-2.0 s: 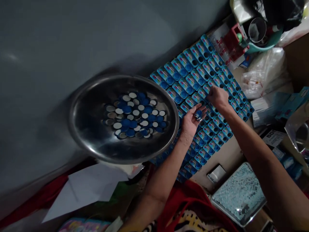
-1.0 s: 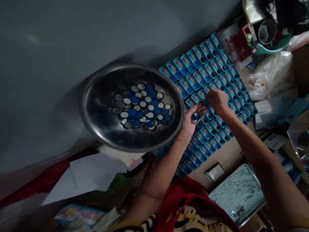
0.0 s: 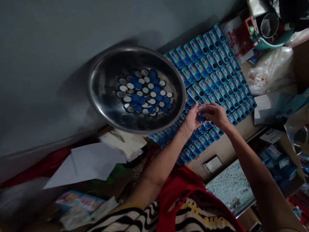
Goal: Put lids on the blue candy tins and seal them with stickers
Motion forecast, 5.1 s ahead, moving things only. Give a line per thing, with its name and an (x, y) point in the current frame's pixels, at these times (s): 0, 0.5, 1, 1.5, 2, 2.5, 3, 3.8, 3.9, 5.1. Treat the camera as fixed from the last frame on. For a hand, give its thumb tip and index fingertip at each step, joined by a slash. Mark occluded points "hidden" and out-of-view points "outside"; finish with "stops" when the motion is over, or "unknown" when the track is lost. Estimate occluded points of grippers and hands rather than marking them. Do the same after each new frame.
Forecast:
handful of blue round lids: (200, 117) (194, 114) (195, 114) (194, 118) (191, 116) (202, 125) (197, 121) (204, 109) (204, 112) hidden
left hand: (198, 101)/(210, 102) (191, 104)/(199, 104) (187, 103)/(197, 102) (190, 106)/(198, 106) (186, 104)/(195, 105) (203, 113)/(208, 117) (201, 122)/(201, 118) (211, 111)/(209, 105) (210, 115)/(210, 106) (166, 104)/(166, 99)
right hand: (203, 114)/(202, 110) (206, 94)/(203, 93) (202, 98)/(199, 98) (198, 106)/(195, 105) (196, 95)/(197, 90) (202, 126)/(200, 124) (232, 97)/(230, 94) (226, 96)/(227, 95) (212, 108)/(212, 107) (221, 101)/(223, 98)

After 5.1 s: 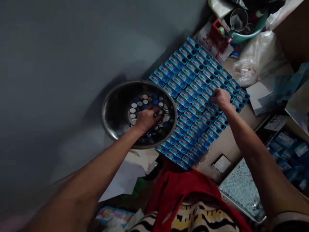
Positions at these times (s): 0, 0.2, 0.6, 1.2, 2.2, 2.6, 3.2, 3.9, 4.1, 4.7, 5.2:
handful of blue round lids: (157, 114) (149, 112) (156, 115) (193, 112) (192, 122) (187, 123) (188, 130) (183, 136) (181, 135) (181, 140) (191, 136)
left hand: (160, 115)/(160, 111) (153, 107)/(149, 105) (169, 115)/(164, 112) (200, 109)/(201, 108) (199, 122)/(193, 118) (189, 120)/(186, 118) (190, 126)/(187, 124) (181, 129)/(185, 129) (180, 128)/(183, 129) (178, 134)/(182, 133) (190, 132)/(193, 128)
right hand: (212, 99)/(213, 97) (208, 98)/(210, 97) (160, 110)/(154, 109) (208, 102)/(206, 102) (202, 115)/(200, 114) (203, 107)/(203, 104) unknown

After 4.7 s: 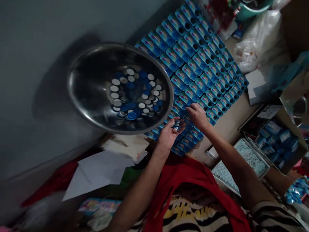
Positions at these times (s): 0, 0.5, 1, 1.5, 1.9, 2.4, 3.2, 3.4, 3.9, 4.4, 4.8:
handful of blue round lids: (177, 126) (189, 122) (189, 113) (194, 116) (202, 115) (198, 107) (194, 113) (193, 111) (198, 109) (205, 118) (206, 106)
left hand: (175, 119)/(178, 118) (188, 116)/(191, 113) (187, 104)/(191, 104) (200, 104)/(198, 109) (213, 118)/(208, 108) (199, 105)/(200, 101) (199, 108)/(199, 105) (198, 104)/(198, 101) (200, 105)/(202, 102) (206, 116)/(210, 112) (208, 101)/(211, 99)
right hand: (187, 112)/(184, 111) (217, 111)/(216, 109) (209, 108)/(207, 108) (204, 105)/(204, 105) (210, 108)/(210, 107) (211, 103)/(215, 104) (212, 103)/(209, 104) (212, 103)/(210, 102) (212, 102)/(208, 97) (207, 115)/(204, 115) (218, 99)/(216, 99)

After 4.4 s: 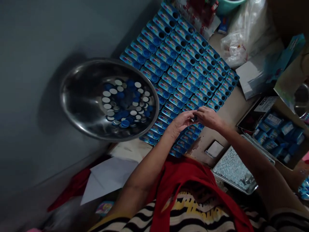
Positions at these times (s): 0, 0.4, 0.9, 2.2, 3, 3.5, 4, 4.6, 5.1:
handful of blue round lids: (194, 118) (194, 107) (193, 107) (200, 102) (197, 93) hidden hidden hidden hidden
handful of blue round lids: hidden hidden hidden hidden hidden hidden hidden (137, 92) (125, 93)
left hand: (195, 117)/(199, 112) (195, 101)/(199, 99) (193, 109)/(197, 100) (201, 102)/(201, 96) (205, 93)/(202, 87) (211, 115)/(212, 117) (135, 106)/(130, 98) (151, 97)/(144, 87) (122, 79)/(128, 90)
right hand: (198, 115)/(194, 116) (208, 97)/(207, 97) (200, 101)/(197, 100) (200, 104)/(200, 103) (213, 84)/(214, 84) (207, 110)/(206, 111) (225, 97)/(226, 98) (223, 96)/(227, 92) (216, 96)/(220, 98)

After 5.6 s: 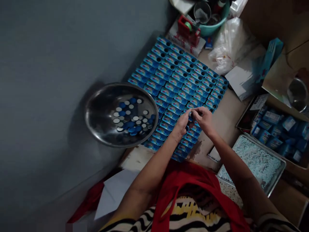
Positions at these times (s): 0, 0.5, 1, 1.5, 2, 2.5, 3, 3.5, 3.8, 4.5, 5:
handful of blue round lids: (191, 117) (201, 115) (199, 111) (196, 110) (193, 117) (201, 122) (202, 121) (196, 122) (190, 119) (188, 124) (193, 119)
blue round lid: hidden hidden (199, 110) (215, 107) hidden hidden hidden hidden hidden hidden hidden
blue round lid: hidden hidden hidden hidden hidden hidden (204, 116) (213, 109) (213, 110) hidden hidden
left hand: (194, 105)/(192, 115) (200, 103)/(199, 113) (201, 99)/(202, 107) (198, 99)/(200, 105) (198, 109)/(198, 111) (206, 116)/(204, 120) (208, 113)/(209, 119) (200, 113)/(202, 117) (189, 115)/(191, 114) (189, 117)/(191, 117) (191, 114)/(197, 111)
right hand: (193, 111)/(191, 112) (201, 110)/(200, 113) (201, 109)/(197, 109) (216, 106)/(217, 107) (206, 111)/(201, 107) (207, 120)/(206, 117) (206, 116)/(204, 115) (213, 111)/(212, 110) (211, 109)/(213, 108) (211, 114)/(208, 114) (209, 114)/(210, 111)

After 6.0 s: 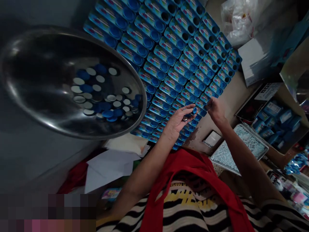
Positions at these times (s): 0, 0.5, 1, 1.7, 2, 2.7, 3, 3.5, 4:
handful of blue round lids: (190, 115) (197, 109) (208, 94) (220, 71) (219, 80) (232, 50) (230, 48) (225, 52) (229, 53)
blue round lid: hidden (203, 107) (243, 71) (236, 64) (237, 59) hidden hidden hidden hidden
left hand: (193, 109)/(194, 105) (204, 107)/(200, 105) (212, 86)/(214, 88) (227, 56)/(225, 62) (230, 68)/(224, 73) (239, 52)/(237, 54) (238, 48)/(235, 52) (228, 53)/(231, 49) (235, 55)/(235, 52)
right hand: (207, 105)/(207, 104) (203, 109)/(199, 108) (244, 71)/(242, 70) (235, 65)/(239, 62) (235, 66)/(235, 59) (245, 51)/(243, 53) (242, 61)/(240, 59) (234, 63)/(236, 59) (234, 58)/(231, 54)

